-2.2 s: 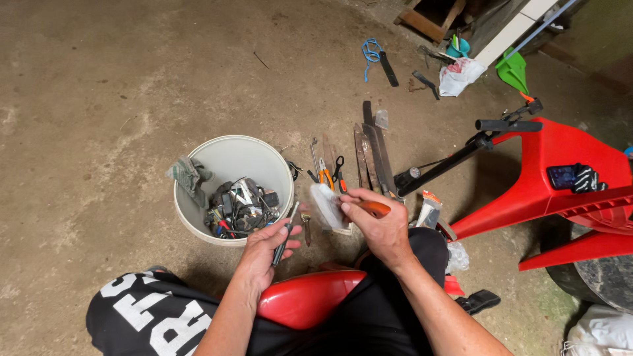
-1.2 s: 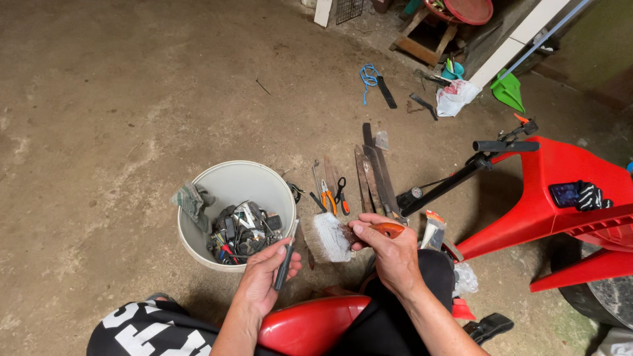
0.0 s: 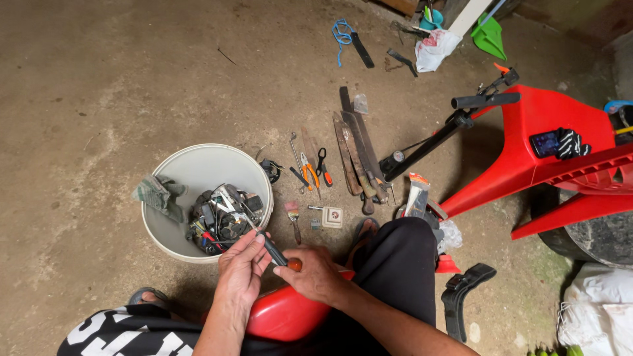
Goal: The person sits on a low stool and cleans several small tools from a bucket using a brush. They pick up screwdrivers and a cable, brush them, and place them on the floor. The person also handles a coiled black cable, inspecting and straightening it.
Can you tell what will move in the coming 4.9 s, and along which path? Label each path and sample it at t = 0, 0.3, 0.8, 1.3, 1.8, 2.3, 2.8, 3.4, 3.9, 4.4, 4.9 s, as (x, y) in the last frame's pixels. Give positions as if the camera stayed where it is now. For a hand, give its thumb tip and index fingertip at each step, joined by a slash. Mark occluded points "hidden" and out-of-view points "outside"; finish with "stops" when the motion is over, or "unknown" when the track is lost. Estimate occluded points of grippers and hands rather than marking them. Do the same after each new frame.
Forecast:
wide paintbrush with orange handle: (294, 265) (299, 258) (304, 251) (319, 241) (321, 246) (322, 248) (297, 236) (281, 238) (281, 231) (279, 245) (298, 242)
small black-handled screwdriver: (269, 244) (273, 239) (285, 218) (315, 199) (315, 201) (318, 203) (294, 195) (283, 200) (282, 195) (272, 195) (258, 208)
white plastic bucket of tools: (208, 203) (208, 203) (208, 203) (208, 203) (202, 207) (190, 199) (183, 201) (185, 195) stops
left hand: (259, 238)/(260, 229) (262, 237)/(263, 228) (256, 247)/(257, 240) (259, 259)/(246, 235) (231, 263)/(232, 252) (255, 240)/(240, 240) (253, 226)/(245, 236) (253, 229)/(243, 231) stops
right hand: (277, 272)/(280, 259) (285, 260)/(287, 250) (296, 243)/(296, 243) (319, 227)/(317, 227) (323, 233)/(322, 233) (327, 234)/(325, 236) (298, 218)/(303, 219) (286, 220)/(289, 220) (288, 214)/(290, 213) (282, 221)/(286, 219) (298, 224)/(302, 224)

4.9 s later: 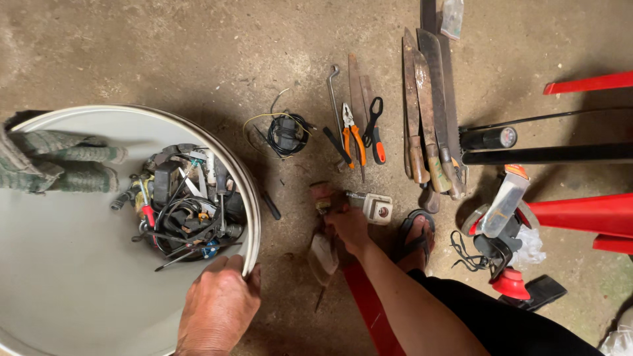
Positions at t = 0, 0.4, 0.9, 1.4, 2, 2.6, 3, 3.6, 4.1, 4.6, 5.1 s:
wide paintbrush with orange handle: (325, 245) (308, 227) (286, 218) (295, 198) (279, 197) (305, 210) (343, 250) (341, 261) (406, 263) (398, 272) (381, 263)
white plastic bucket of tools: (121, 229) (124, 230) (119, 235) (117, 239) (119, 240) (120, 239) (131, 232) (147, 213) (154, 226) (159, 217) (159, 216)
small paintbrush with pink bristles: (322, 201) (322, 201) (322, 201) (322, 201) (322, 201) (322, 201) (322, 201) (336, 197) (394, 193) (377, 197) (377, 194)
left hand: (258, 270)/(240, 274) (257, 269)/(241, 271) (258, 272)/(243, 275) (257, 272)/(242, 277) (255, 275)/(242, 277) (255, 275)/(242, 278) (258, 273)/(242, 275) (254, 281)/(244, 268) stops
right hand: (327, 217)/(333, 219) (313, 202)/(312, 197) (291, 198)/(294, 201) (302, 184)/(301, 180) (290, 185)/(289, 184) (312, 198)/(311, 192) (338, 209)/(337, 214) (331, 216)/(336, 222) (384, 210)/(398, 217) (382, 213)/(389, 220) (358, 209)/(369, 210)

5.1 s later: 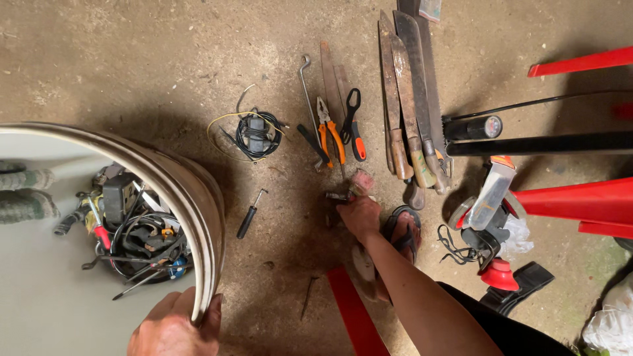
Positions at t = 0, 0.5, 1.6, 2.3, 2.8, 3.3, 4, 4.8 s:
wide paintbrush with orange handle: (364, 261) hidden hidden hidden hidden (315, 343) outside (306, 333)
white plastic bucket of tools: (99, 239) (87, 242) (65, 249) (75, 244) (60, 252) (18, 282) (57, 275) (20, 289)
slim black stick tool: (313, 143) (312, 143) (270, 196) (279, 195) (280, 188) stops
left hand: (219, 301)/(205, 284) (222, 310)/(202, 300) (229, 310)/(211, 294) (229, 302)/(207, 289) (224, 288)/(209, 286) (207, 312)/(173, 277) outside/(269, 354) outside/(147, 335)
right hand: (338, 205)/(350, 205) (325, 159)/(332, 162) (242, 225)/(246, 229) (256, 229)/(264, 233) (260, 257)/(272, 250) (296, 355)/(310, 331) outside (305, 334)/(305, 303)

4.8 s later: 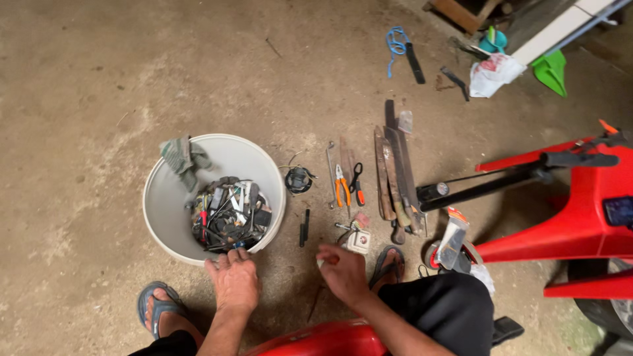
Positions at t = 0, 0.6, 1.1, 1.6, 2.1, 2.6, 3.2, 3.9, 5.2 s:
wide paintbrush with orange handle: (322, 262) hidden hidden hidden hidden hidden (343, 315) (368, 314) (384, 343)
white plastic bucket of tools: (215, 200) (202, 200) (202, 209) (196, 208) (195, 206) (206, 207) (212, 209) stops
gray-handled screwdriver: (253, 198) (253, 198) (253, 198) (253, 198) (243, 201) (240, 201) (289, 286) (291, 325) (295, 342)
left hand: (249, 278)/(239, 253) (241, 263)/(233, 263) (252, 248)/(252, 248) (242, 238)/(238, 233) (240, 239)/(238, 237) (211, 224)/(217, 235) (219, 293)/(231, 296) (290, 297)/(297, 293) (291, 309)/(304, 307)
right hand: (322, 258)/(323, 247) (265, 219)/(273, 213) (272, 213)/(274, 210) (271, 214)/(271, 205) (270, 217)/(271, 210) (268, 220)/(280, 223) (328, 276)/(318, 257) (370, 285)/(362, 266) outside/(360, 323)

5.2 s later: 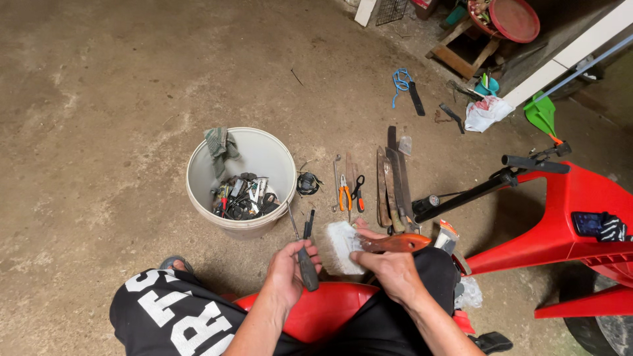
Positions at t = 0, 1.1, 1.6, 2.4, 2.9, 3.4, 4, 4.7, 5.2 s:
wide paintbrush with orange handle: (366, 245) (360, 251) (358, 231) (362, 230) (364, 235) (368, 222) (380, 228) (352, 244) (368, 233)
gray-handled screwdriver: (303, 257) (303, 258) (309, 250) (310, 242) (312, 248) (314, 252) (300, 235) (296, 225) (300, 235)
left hand: (300, 242)/(310, 243) (304, 234)/(314, 235) (305, 228)/(319, 232) (306, 225)/(323, 229) (301, 223)/(327, 239) (322, 251)/(327, 250) (299, 236)/(306, 232) (298, 227)/(308, 221) (300, 226)/(315, 230)
right hand: (353, 255)/(350, 235) (356, 260)/(349, 243) (348, 242)/(352, 224) (354, 241)/(358, 221) (356, 245)/(356, 227) (364, 232)/(367, 215) (371, 236)/(370, 223) (345, 255)/(346, 239) (359, 241)/(361, 223)

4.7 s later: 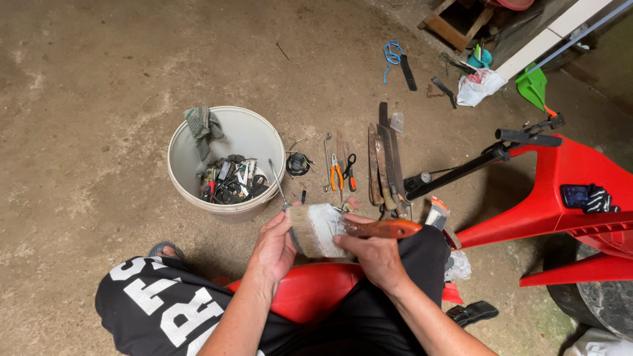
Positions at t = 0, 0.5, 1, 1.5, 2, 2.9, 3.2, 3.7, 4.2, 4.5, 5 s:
wide paintbrush with orange handle: (346, 228) (363, 217) (366, 208) (389, 190) (345, 225) (352, 222) (355, 226) (358, 221) (356, 217) (366, 199) (364, 203)
gray-handled screwdriver: (288, 211) (293, 221) (296, 220) (301, 223) (279, 235) (283, 220) (282, 220) (284, 216) (298, 217) (296, 193) (302, 190)
left hand: (290, 212)/(301, 205) (292, 210)/(308, 214) (306, 228)/(306, 216) (311, 234)/(312, 230) (285, 217)/(299, 227) (289, 212)/(297, 201) (283, 209)/(297, 199) (301, 230)/(295, 210) (311, 233)/(319, 227) (307, 206)/(311, 196) (304, 203)/(316, 194)
right hand: (339, 240)/(341, 224) (354, 226)/(356, 207) (356, 216)/(362, 198) (375, 193)/(383, 181) (338, 235)/(338, 219) (344, 233)/(342, 222) (346, 237)/(349, 227) (348, 232)/(345, 218) (349, 225)/(346, 216) (355, 206)/(353, 186) (353, 210)/(351, 190)

